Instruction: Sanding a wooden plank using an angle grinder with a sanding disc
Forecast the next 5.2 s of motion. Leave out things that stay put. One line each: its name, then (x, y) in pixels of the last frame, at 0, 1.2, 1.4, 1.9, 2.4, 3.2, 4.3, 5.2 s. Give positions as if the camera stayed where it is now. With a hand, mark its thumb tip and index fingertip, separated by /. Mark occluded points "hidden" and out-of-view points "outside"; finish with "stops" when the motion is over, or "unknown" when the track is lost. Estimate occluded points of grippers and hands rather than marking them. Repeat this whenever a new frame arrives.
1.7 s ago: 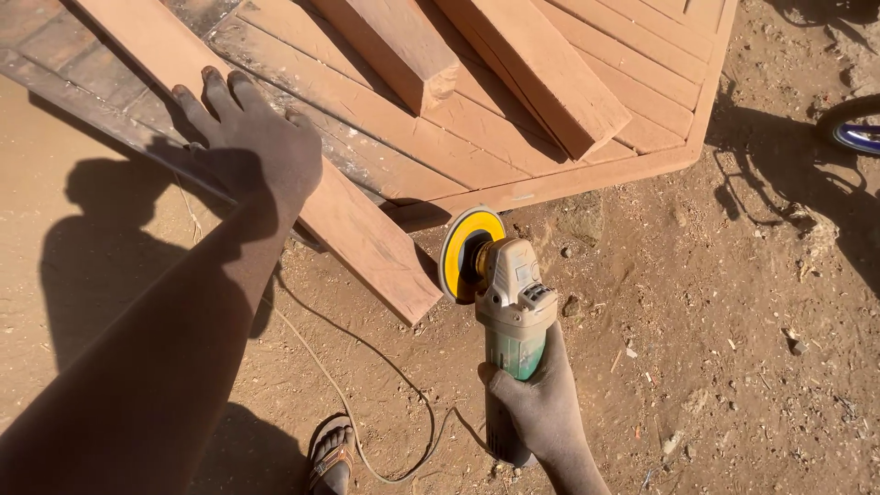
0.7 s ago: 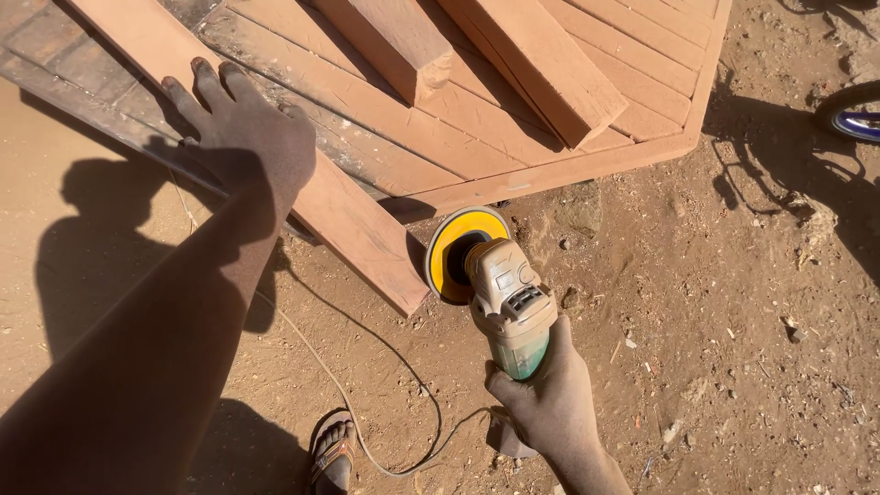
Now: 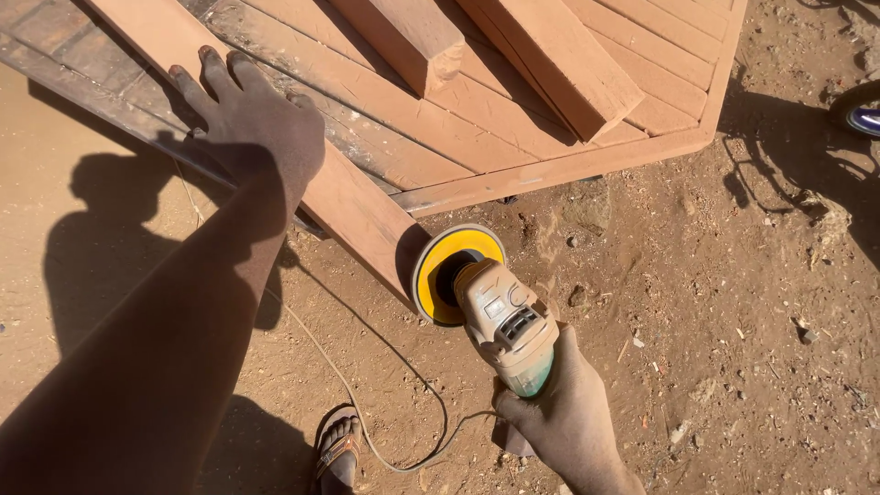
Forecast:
green angle grinder with yellow sanding disc: (506, 325) (547, 302) (514, 322) (530, 312) (573, 393) (573, 382) (544, 275) (523, 301)
thick pale sanded wooden plank: (261, 131) (261, 122) (256, 129) (266, 123) (257, 112) (297, 108) (281, 89) (285, 99)
left hand: (305, 105)/(240, 62) (306, 103)/(243, 65) (305, 102)/(243, 65) (302, 104)/(246, 64) (328, 244)/(334, 251) (378, 123)/(291, 92) (342, 91)/(286, 52) (344, 97)/(286, 52)
right hand: (504, 390)/(542, 352) (527, 368)/(564, 342) (506, 390)/(544, 356) (519, 377)/(552, 342) (546, 450)/(562, 407) (541, 442)/(571, 385) (521, 336)/(548, 296) (525, 365)/(557, 331)

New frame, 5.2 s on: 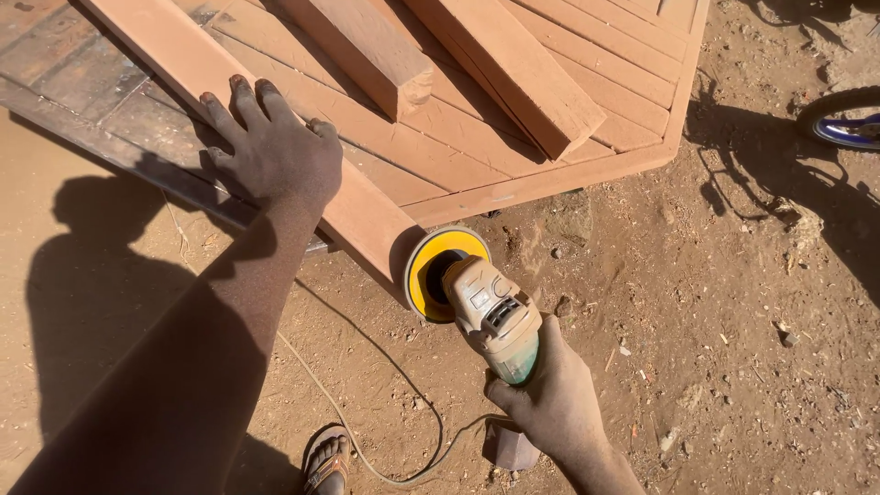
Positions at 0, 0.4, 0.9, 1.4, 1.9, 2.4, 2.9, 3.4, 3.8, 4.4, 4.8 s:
green angle grinder with yellow sanding disc: (495, 316) (509, 297) (514, 279) (503, 301) (538, 279) (546, 303) (571, 421) (556, 406) (506, 322) (500, 306) (496, 309)
thick pale sanded wooden plank: (261, 127) (258, 126) (258, 114) (264, 124) (260, 112) (255, 119) (274, 139) (245, 114) (252, 114) (256, 125) (253, 126)
left hand: (318, 125)/(260, 84) (316, 127)/(262, 85) (322, 126)/(261, 86) (324, 129)/(263, 85) (326, 128)/(267, 90) (308, 127)/(266, 97) (352, 258)/(391, 226) (367, 207)/(292, 201) (311, 117)/(256, 80) (315, 127)/(257, 81) (321, 130)/(260, 87)
right hand: (498, 379)/(528, 345) (503, 364)/(533, 328) (495, 348)/(527, 309) (497, 369)/(532, 338) (514, 343)/(550, 323) (524, 362)/(549, 334) (553, 479)/(566, 440) (531, 462)/(550, 416) (474, 390)/(505, 338) (470, 372)/(505, 326) (478, 372)/(517, 333)

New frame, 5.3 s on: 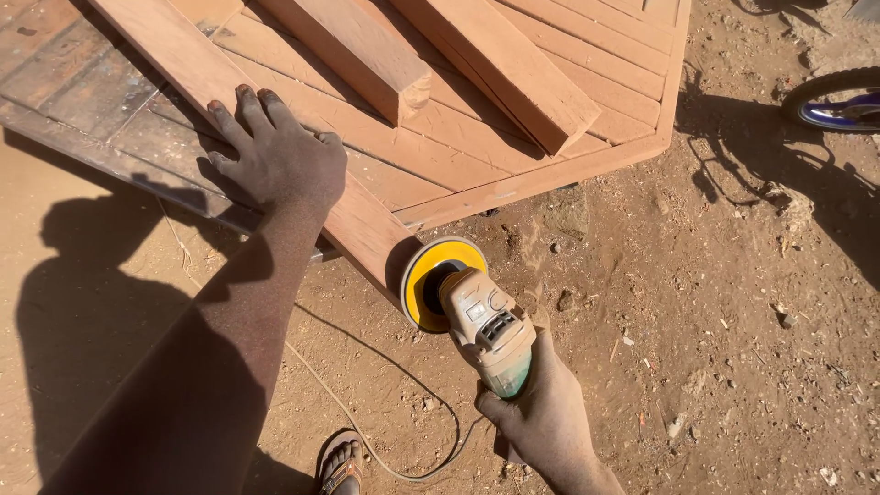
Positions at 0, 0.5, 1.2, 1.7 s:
green angle grinder with yellow sanding disc: (487, 330) (529, 285) (512, 304) (486, 323)
right hand: (488, 388)/(517, 336) (513, 353)/(549, 328) (497, 374)/(525, 336) (491, 388)/(522, 346)

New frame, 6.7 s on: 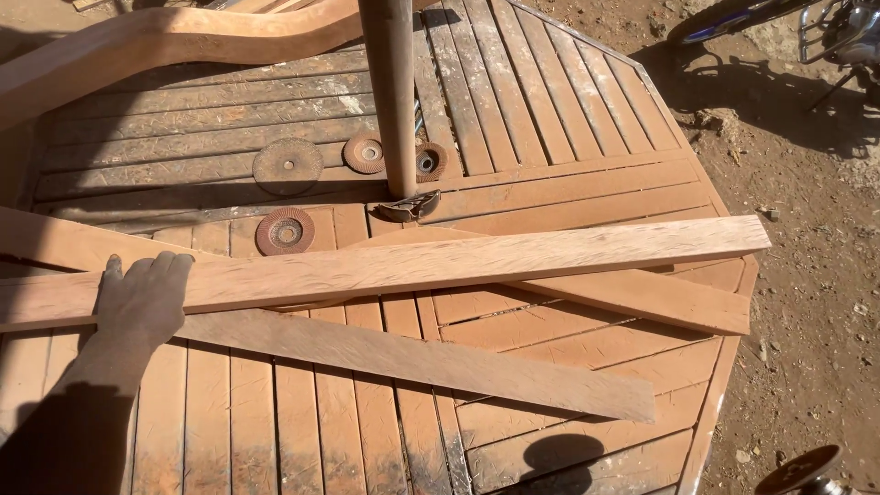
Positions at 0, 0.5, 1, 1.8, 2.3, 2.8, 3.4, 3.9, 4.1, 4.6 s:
thick pale sanded wooden plank: (371, 271) (364, 249) (321, 240) stops
long greyish-brown wooden plank: (303, 338) (303, 338) (305, 343) (376, 471) (328, 406) (291, 400) (336, 488) (319, 475) stops
left hand: (156, 299)/(185, 273) (140, 250)/(182, 234) (304, 375)/(324, 313) outside/(408, 455) (250, 456)/(264, 399) (154, 416)/(168, 363) outside/(263, 478) outside outside outside

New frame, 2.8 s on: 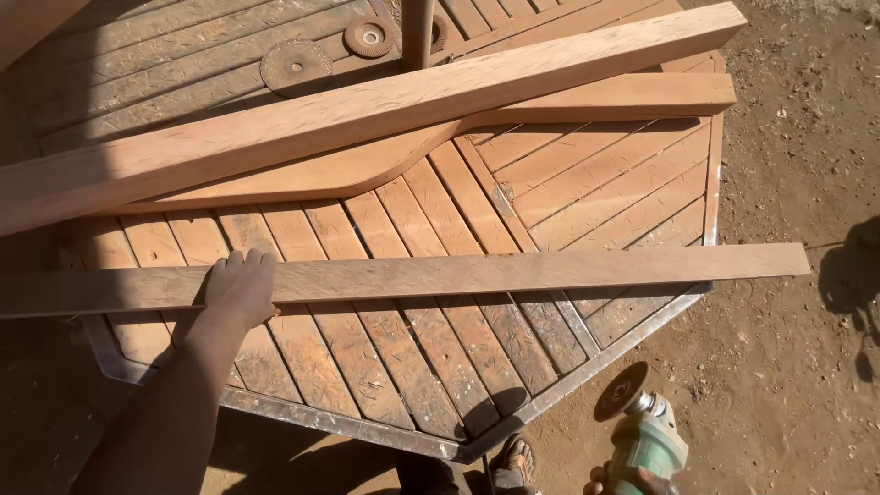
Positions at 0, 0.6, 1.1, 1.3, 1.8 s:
green angle grinder with yellow sanding disc: (643, 443) (645, 446) (642, 407) (579, 421) outside
long greyish-brown wooden plank: (378, 278) (446, 326) (427, 323) stops
left hand: (278, 310)/(270, 265) (402, 366)/(395, 324) outside outside/(549, 491) outside
right hand: (638, 468)/(607, 465) (643, 451)/(615, 449) (636, 410)/(615, 403) (564, 444)/(558, 439) outside

